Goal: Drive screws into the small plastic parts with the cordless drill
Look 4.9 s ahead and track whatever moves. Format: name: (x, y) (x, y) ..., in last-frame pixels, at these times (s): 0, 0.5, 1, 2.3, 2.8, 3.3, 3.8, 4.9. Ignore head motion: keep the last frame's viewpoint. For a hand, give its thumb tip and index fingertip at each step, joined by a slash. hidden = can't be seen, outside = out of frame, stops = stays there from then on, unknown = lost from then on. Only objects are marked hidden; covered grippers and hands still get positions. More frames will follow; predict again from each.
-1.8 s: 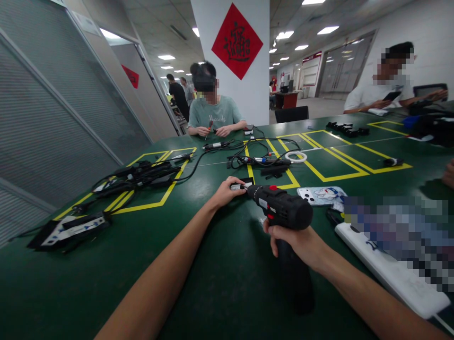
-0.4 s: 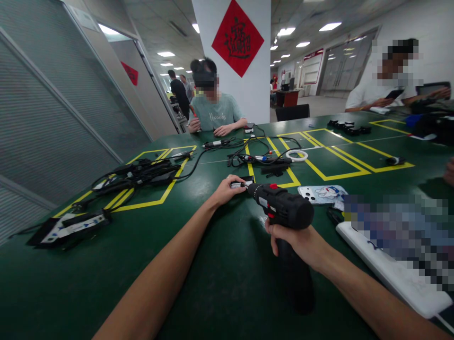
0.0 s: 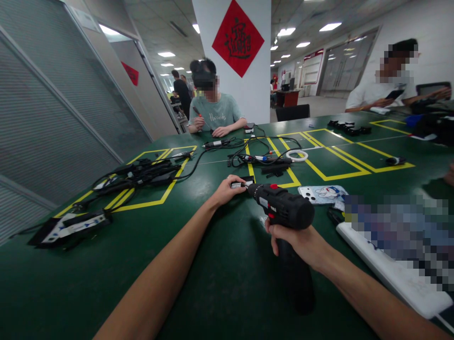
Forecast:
right hand: (269, 229)/(267, 230) (269, 229)/(266, 231) (269, 229)/(266, 231) (270, 229)/(267, 231) (270, 230)/(267, 232) (270, 230)/(266, 229) (269, 230)/(265, 220) (269, 228)/(265, 227)

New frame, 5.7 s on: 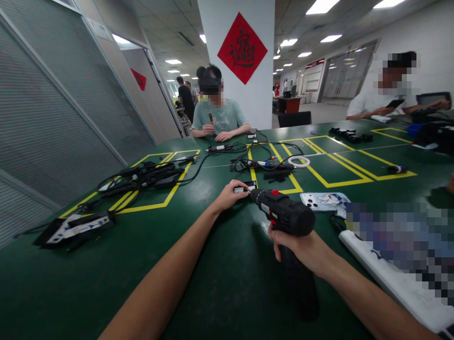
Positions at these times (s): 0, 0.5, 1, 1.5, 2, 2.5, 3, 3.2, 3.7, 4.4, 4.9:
right hand: (270, 234)/(268, 235) (273, 236)/(266, 229) (271, 235)/(268, 231) (271, 235)/(266, 229) (272, 234)/(264, 224) (273, 234)/(269, 236) (273, 234)/(266, 232) (274, 233)/(265, 228) (274, 233)/(263, 222) (275, 233)/(265, 230) (274, 234)/(269, 237)

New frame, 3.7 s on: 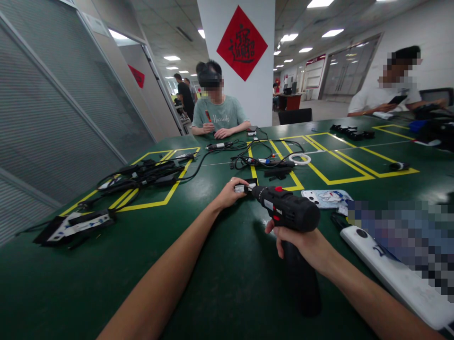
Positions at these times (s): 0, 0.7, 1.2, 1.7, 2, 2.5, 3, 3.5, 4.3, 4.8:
right hand: (275, 231)/(264, 220) (277, 231)/(266, 227) (275, 231)/(270, 234) (273, 231)/(270, 234) (272, 231)/(268, 230) stops

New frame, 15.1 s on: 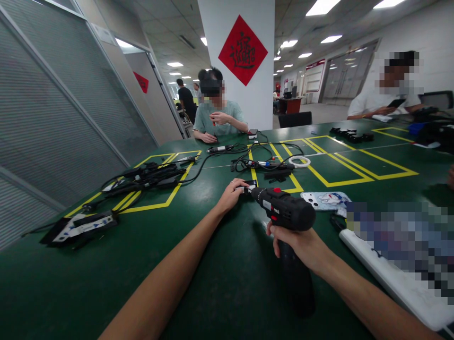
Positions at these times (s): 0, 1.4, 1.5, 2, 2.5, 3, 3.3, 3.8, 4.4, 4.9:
right hand: (271, 228)/(265, 225) (273, 228)/(269, 231) (273, 228)/(270, 231) (274, 229)/(271, 232) (274, 228)/(271, 233) (271, 230)/(270, 236) (272, 230)/(270, 235) (271, 230)/(270, 235) (271, 230)/(269, 232) (272, 230)/(269, 231)

